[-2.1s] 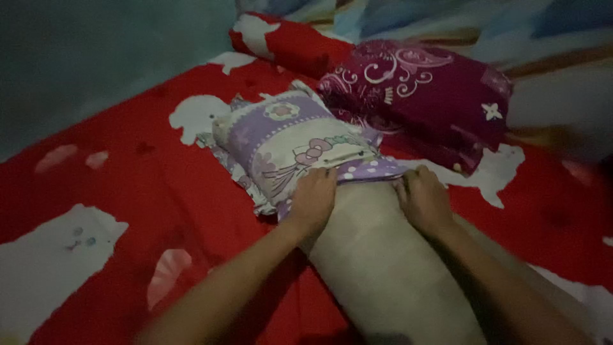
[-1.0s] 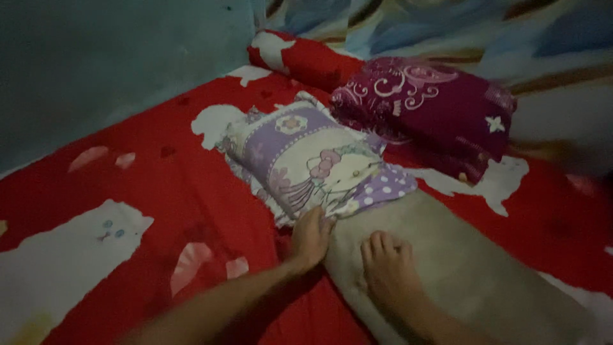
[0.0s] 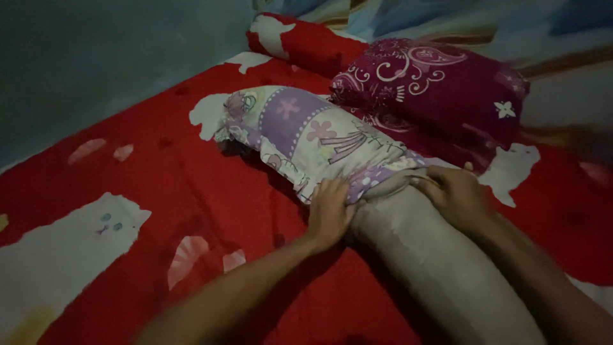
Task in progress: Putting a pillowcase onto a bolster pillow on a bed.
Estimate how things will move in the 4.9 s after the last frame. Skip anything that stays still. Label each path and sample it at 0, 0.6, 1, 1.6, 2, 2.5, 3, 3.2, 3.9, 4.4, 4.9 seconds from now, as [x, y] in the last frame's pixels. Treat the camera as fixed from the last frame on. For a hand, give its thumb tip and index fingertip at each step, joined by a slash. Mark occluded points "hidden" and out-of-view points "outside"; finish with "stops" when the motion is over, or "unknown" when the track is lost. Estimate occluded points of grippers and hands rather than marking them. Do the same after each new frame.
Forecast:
purple and white Hello Kitty pillowcase: [316, 146] [293, 105] [286, 131] [295, 134] [306, 136] [318, 131] [313, 161] [316, 158] [350, 170] [349, 177] [378, 181]
long grey bolster pillow: [436, 249] [408, 218] [425, 228] [451, 238] [447, 244] [430, 230] [429, 245] [428, 235] [413, 253] [457, 242] hidden
left hand: [358, 204]/[349, 185] [397, 110]/[395, 111] [380, 161]/[371, 139] [378, 154]/[372, 160] [377, 199]/[372, 179] [354, 161]/[360, 168] [401, 197]/[399, 186] [377, 194]/[376, 188] [309, 203]/[319, 210] [276, 176]/[278, 185] [317, 187]/[318, 193]
right hand: [413, 183]/[420, 188] [427, 212]/[437, 145] [424, 193]/[428, 167] [396, 195]/[411, 164] [421, 179]/[435, 158] [436, 165]/[447, 162] [435, 171]/[443, 175] [441, 181]/[443, 189] [386, 122]/[386, 135] [410, 145]/[414, 153] [416, 150]/[413, 143]

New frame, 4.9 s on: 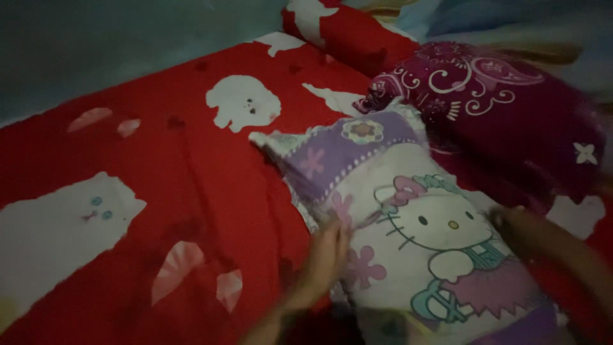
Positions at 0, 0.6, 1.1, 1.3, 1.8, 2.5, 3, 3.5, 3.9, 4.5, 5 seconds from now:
purple and white Hello Kitty pillowcase: [417, 230] [387, 229] [392, 224] [391, 226] [394, 232] [392, 235] [398, 242] [389, 222] [393, 240] [398, 236] [389, 233]
left hand: [342, 228]/[341, 233] [359, 204]/[358, 199] [372, 227]/[365, 212] [348, 226]/[344, 228] [323, 214]/[322, 218] [407, 203]/[408, 199] [432, 198]/[423, 179] [424, 217]/[434, 210] [417, 206]/[420, 205] [344, 210]/[340, 210] [319, 218]/[319, 218]
right hand: [470, 199]/[464, 186] [414, 176]/[410, 174] [432, 202]/[430, 201] [431, 198]/[432, 205] [432, 186]/[432, 194] [434, 186]/[438, 192] [468, 225]/[472, 228] [434, 194]/[430, 182] [428, 198]/[418, 184] [445, 200]/[445, 193] [406, 203]/[410, 209]

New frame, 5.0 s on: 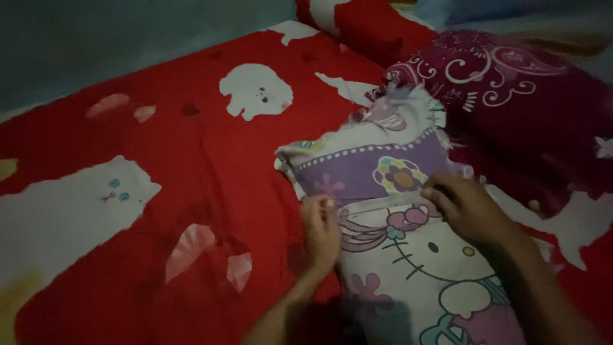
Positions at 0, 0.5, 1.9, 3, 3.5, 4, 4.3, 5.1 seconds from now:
purple and white Hello Kitty pillowcase: [402, 220] [396, 223] [392, 222] [411, 228] [415, 238] [425, 238] [422, 229] [406, 223]
left hand: [332, 203]/[331, 203] [322, 211]/[329, 208] [312, 211]/[310, 213] [401, 201]/[393, 172] [442, 217]/[442, 187] [482, 224]/[471, 190] [481, 228]/[496, 221] [489, 273]/[479, 265]
right hand: [422, 191]/[426, 196] [386, 218]/[394, 193] [392, 243]/[393, 234] [455, 224]/[458, 226] [480, 196]/[482, 204] [502, 222]/[500, 224] [497, 211]/[501, 210] [509, 247]/[502, 253]

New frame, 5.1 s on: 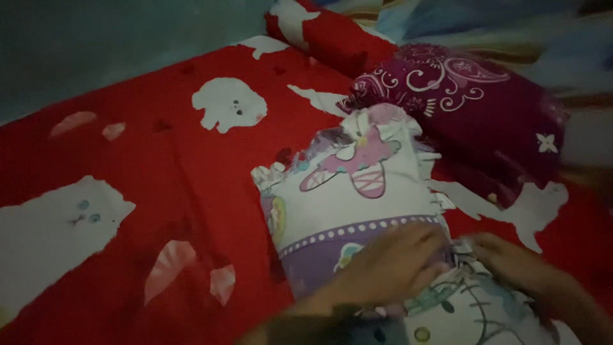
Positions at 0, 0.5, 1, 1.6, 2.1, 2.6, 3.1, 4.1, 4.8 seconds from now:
purple and white Hello Kitty pillowcase: [374, 230] [362, 237] [425, 238] [435, 251] [438, 264] [455, 270] [447, 276] [440, 270] [416, 247]
left hand: [443, 270]/[435, 263] [436, 253]/[423, 252] [476, 241]/[487, 218] [520, 335]/[524, 321] outside [426, 263]/[409, 259] [439, 280]/[417, 253] [454, 289]/[458, 267] [406, 96]/[403, 91]
right hand: [465, 244]/[461, 250] [457, 264]/[458, 254] [546, 244]/[533, 223] [544, 314]/[539, 316] [500, 234]/[496, 235] [529, 270]/[528, 284] [501, 240]/[508, 249] [465, 201]/[453, 201] [449, 199]/[437, 204]

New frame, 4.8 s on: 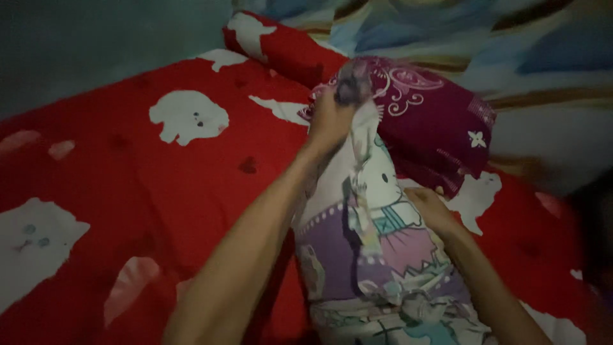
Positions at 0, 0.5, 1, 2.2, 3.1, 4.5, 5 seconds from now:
purple and white Hello Kitty pillowcase: [378, 235] [379, 246] [384, 245] [408, 241] [375, 245] [362, 247] [366, 246]
left hand: [357, 94]/[355, 90] [373, 176]/[348, 127] [431, 278]/[449, 257] [337, 224]/[343, 225] [319, 262]/[321, 262] unknown
right hand: [405, 188]/[396, 194] [406, 221]/[410, 225] [439, 208]/[435, 208] [468, 217]/[457, 240] [436, 235]/[444, 246] [407, 213]/[419, 218] [442, 219]/[451, 218]

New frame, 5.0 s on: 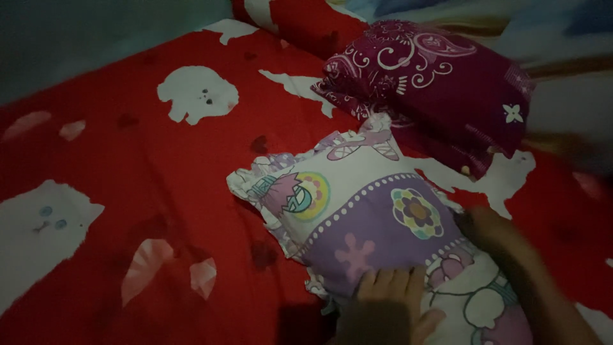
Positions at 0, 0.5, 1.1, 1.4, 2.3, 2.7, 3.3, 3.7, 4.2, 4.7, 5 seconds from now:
purple and white Hello Kitty pillowcase: [378, 235] [383, 236] [373, 241] [374, 227] [325, 189] [340, 187] [334, 189] [338, 190] [328, 193] [322, 193] [329, 199]
long grey bolster pillow: hidden hidden hidden hidden [416, 309] [429, 308] [428, 312] [426, 318] [427, 318] [416, 323] [423, 318]
right hand: [461, 208]/[471, 206] [454, 223]/[459, 211] [443, 265]/[446, 257] [438, 211]/[435, 205] [397, 188]/[391, 176] [428, 211]/[421, 203] [414, 210]/[415, 213] [422, 206]/[427, 221] [422, 200]/[428, 218] [387, 263]/[392, 252] [394, 247]/[402, 247]

